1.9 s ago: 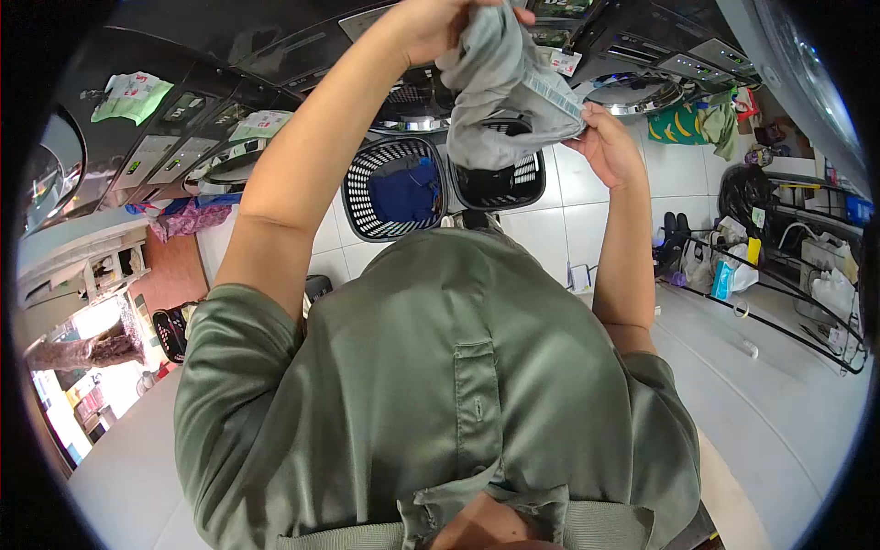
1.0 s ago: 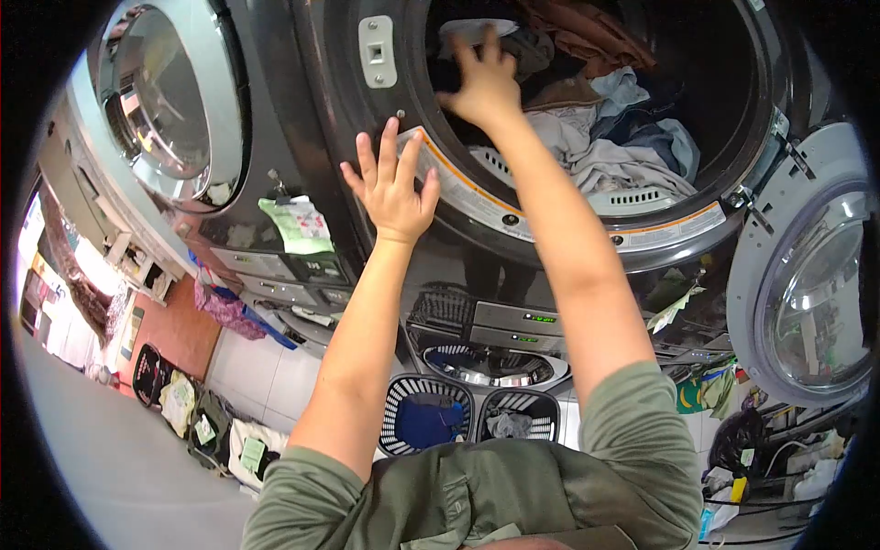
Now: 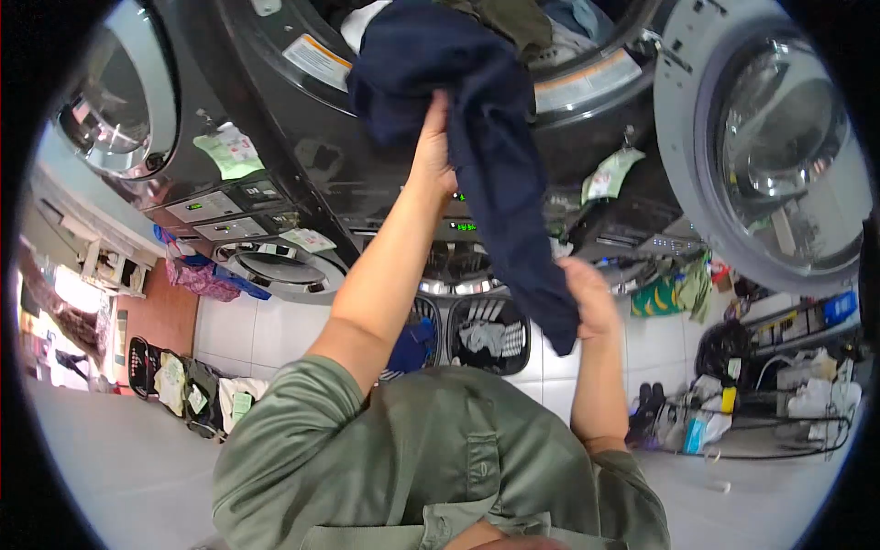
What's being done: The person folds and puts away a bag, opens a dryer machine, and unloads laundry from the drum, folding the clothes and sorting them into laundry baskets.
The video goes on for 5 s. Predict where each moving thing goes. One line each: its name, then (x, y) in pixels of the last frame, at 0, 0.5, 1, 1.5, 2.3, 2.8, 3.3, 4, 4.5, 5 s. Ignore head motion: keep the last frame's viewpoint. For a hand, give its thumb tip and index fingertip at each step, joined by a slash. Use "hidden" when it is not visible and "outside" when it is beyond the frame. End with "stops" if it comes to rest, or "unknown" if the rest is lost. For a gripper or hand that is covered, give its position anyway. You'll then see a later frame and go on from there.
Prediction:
navy blue shorts: (474, 137) (500, 301) (444, 251) (465, 297) (447, 403) (388, 347) (392, 340) stops
olive green shirt: (506, 21) (506, 21) (506, 21) (506, 21) (506, 21) (506, 21) (462, 310) (471, 329) (459, 315) (476, 287)
left hand: (443, 96)/(486, 99) (534, 303)/(527, 295) (392, 250)/(393, 228) (395, 262)/(403, 249) (393, 393)/(397, 391) (378, 347)/(376, 333) (376, 337)/(369, 320) (436, 343)/(431, 321) (444, 285)/(453, 298) (426, 304)/(425, 291)
right hand: (565, 268)/(551, 257) (546, 275)/(543, 271) (524, 280)/(520, 272) (534, 266)/(525, 243) (487, 384)/(478, 382) (448, 364)/(446, 358) (481, 330)/(481, 328) (479, 324)/(474, 324) (485, 330)/(489, 321) (464, 297)/(474, 289)

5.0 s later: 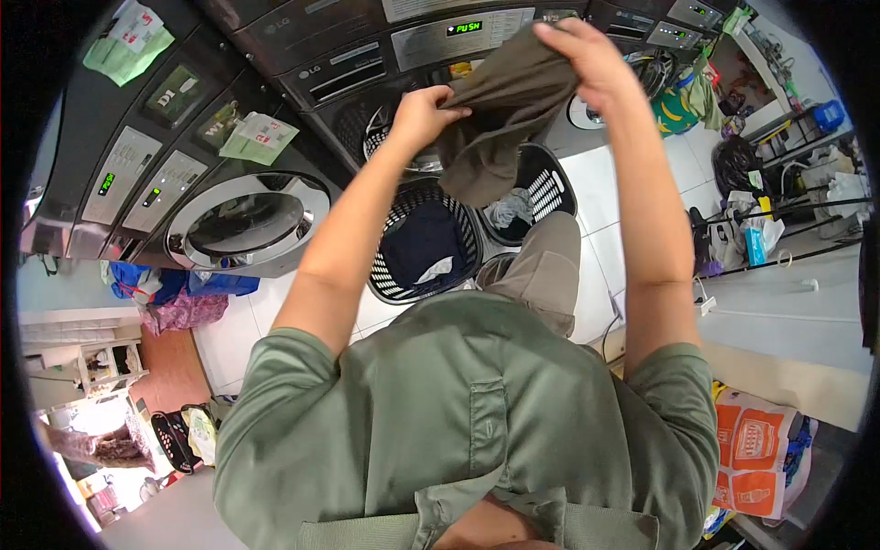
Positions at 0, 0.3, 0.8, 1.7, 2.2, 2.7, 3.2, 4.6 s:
olive green shirt: (502, 110) (444, 152) (448, 192) (431, 217) (415, 278) (437, 316) (433, 297) (430, 163)
left hand: (466, 111)/(455, 100) (392, 86)/(390, 92) (367, 204)/(342, 208) (317, 177)/(323, 158) (221, 293)/(240, 277) (358, 365)/(360, 360) (382, 294)/(398, 307) unknown
right hand: (542, 34)/(544, 33) (572, 98)/(563, 79) (528, 81)/(513, 73) (546, 171)/(536, 148) (624, 193)/(599, 185) (534, 321)/(530, 308) (487, 267)/(482, 273) unknown

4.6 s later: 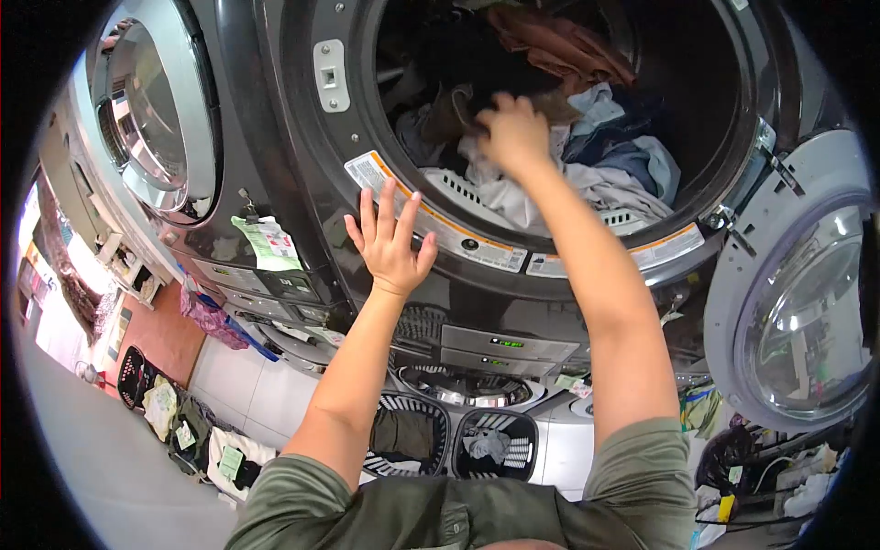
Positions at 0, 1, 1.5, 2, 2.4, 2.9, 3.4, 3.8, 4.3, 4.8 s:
brown towel: (547, 107) (521, 422) (473, 433) (404, 440) (418, 468) stops
light grey shirt: (516, 190) (516, 190) (516, 190) (516, 190) (488, 379) (525, 442) (527, 421) (506, 434) (563, 446) (525, 483)
left hand: (431, 233)/(416, 198) (455, 414)/(468, 402) (408, 404)/(417, 405) (374, 430)/(355, 425) (488, 374)/(471, 334) (536, 392)/(542, 390) (528, 406)/(536, 387) (519, 425)/(530, 392) (414, 435)/(409, 418) (329, 395)/(337, 383)
right hand: (484, 132)/(494, 114) (621, 373)/(602, 371) (526, 401)/(515, 400) (492, 369)/(507, 343) (563, 328)/(556, 318) (610, 424)/(585, 418) (563, 438)/(560, 394) (526, 435)/(529, 386) (741, 398)/(731, 391) (699, 484)/(700, 470)

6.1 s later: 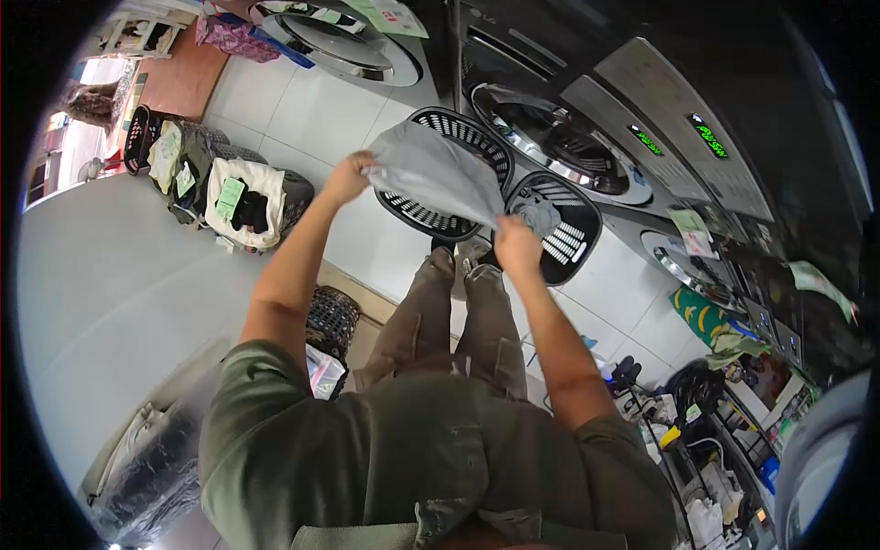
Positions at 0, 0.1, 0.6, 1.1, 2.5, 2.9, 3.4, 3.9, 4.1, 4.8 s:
green ticket with white receipt: (822, 289) (822, 289) (822, 289) (822, 289) (799, 297) (802, 298) (802, 280) (813, 292) (817, 297) (833, 317)
left hand: (367, 175)/(376, 162) (371, 188)/(375, 179) (411, 141)/(395, 122) (396, 228)/(392, 204) (851, 328)/(848, 320) (841, 332)/(843, 322) (838, 328)/(862, 296) unknown
right hand: (502, 232)/(501, 222) (483, 239)/(480, 232) (509, 195)/(521, 187) (805, 302)/(810, 329) (813, 333)/(815, 314) (813, 335)/(817, 317) (804, 336)/(807, 333) unknown

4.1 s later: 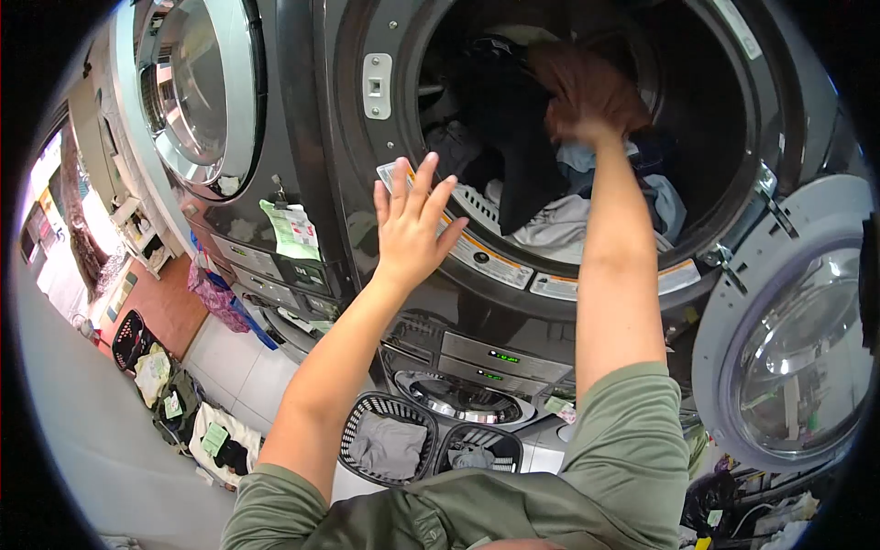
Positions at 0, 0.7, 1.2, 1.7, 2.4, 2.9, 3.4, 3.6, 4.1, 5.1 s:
rust brown trousers: (588, 89) (564, 265) (537, 376) (510, 361) (479, 442) stops
small grey cloth: hidden hidden (574, 168) (586, 198) (531, 480) hidden hidden hidden hidden hidden
blue jeans: (639, 186) (639, 186) (639, 186) (639, 186) (639, 186) (659, 192) (616, 415) (582, 465) (504, 448) (512, 536)
left hand: (452, 222)/(447, 188) (472, 236)/(479, 221) (538, 296)/(554, 287) (481, 456)/(501, 438) (575, 324)/(582, 269) (632, 211)/(632, 190) (484, 500)/(474, 491) (450, 536)/(441, 521) (419, 533)/(435, 531) (439, 524)/(450, 513)
right hand: (562, 106)/(571, 81) (541, 378)/(551, 396) (496, 527)/(508, 529) (568, 231)/(590, 199) (556, 443)/(556, 439) (498, 484)/(504, 469) (575, 427)/(624, 404) (611, 464)/(653, 436) (483, 539)/(486, 527) (558, 544)/(560, 534)

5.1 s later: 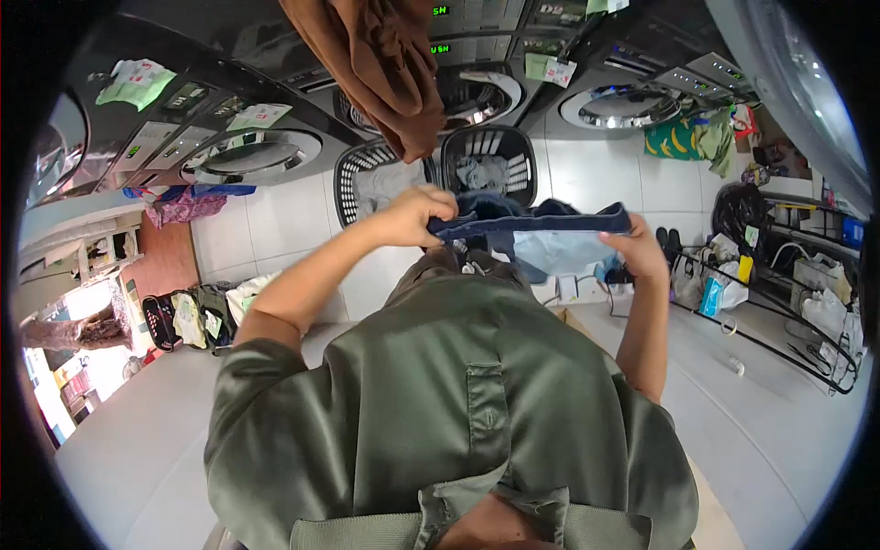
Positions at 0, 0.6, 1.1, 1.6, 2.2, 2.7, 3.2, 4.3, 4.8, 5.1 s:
rust brown trousers: (378, 66) (378, 66) (378, 66) (378, 66) (378, 66) (378, 66) (378, 66) outside outside outside
blue jeans: (533, 234) (602, 105) (566, 91) (508, 74) (403, 174) (366, 245) (368, 267) (353, 207) stops
pale grey long garment: hidden hidden hidden hidden hidden hidden hidden hidden (445, 61) (655, 81)
left hand: (439, 249)/(446, 228) (499, 3)/outside (464, 74)/(455, 43) (373, 79)/(381, 44) (439, 147)/(455, 146) (316, 246)/(298, 229) (373, 313)/(375, 281) (329, 101)/(299, 74) outside outside
right hand: (600, 238)/(600, 223) (744, 81)/(740, 68) unknown

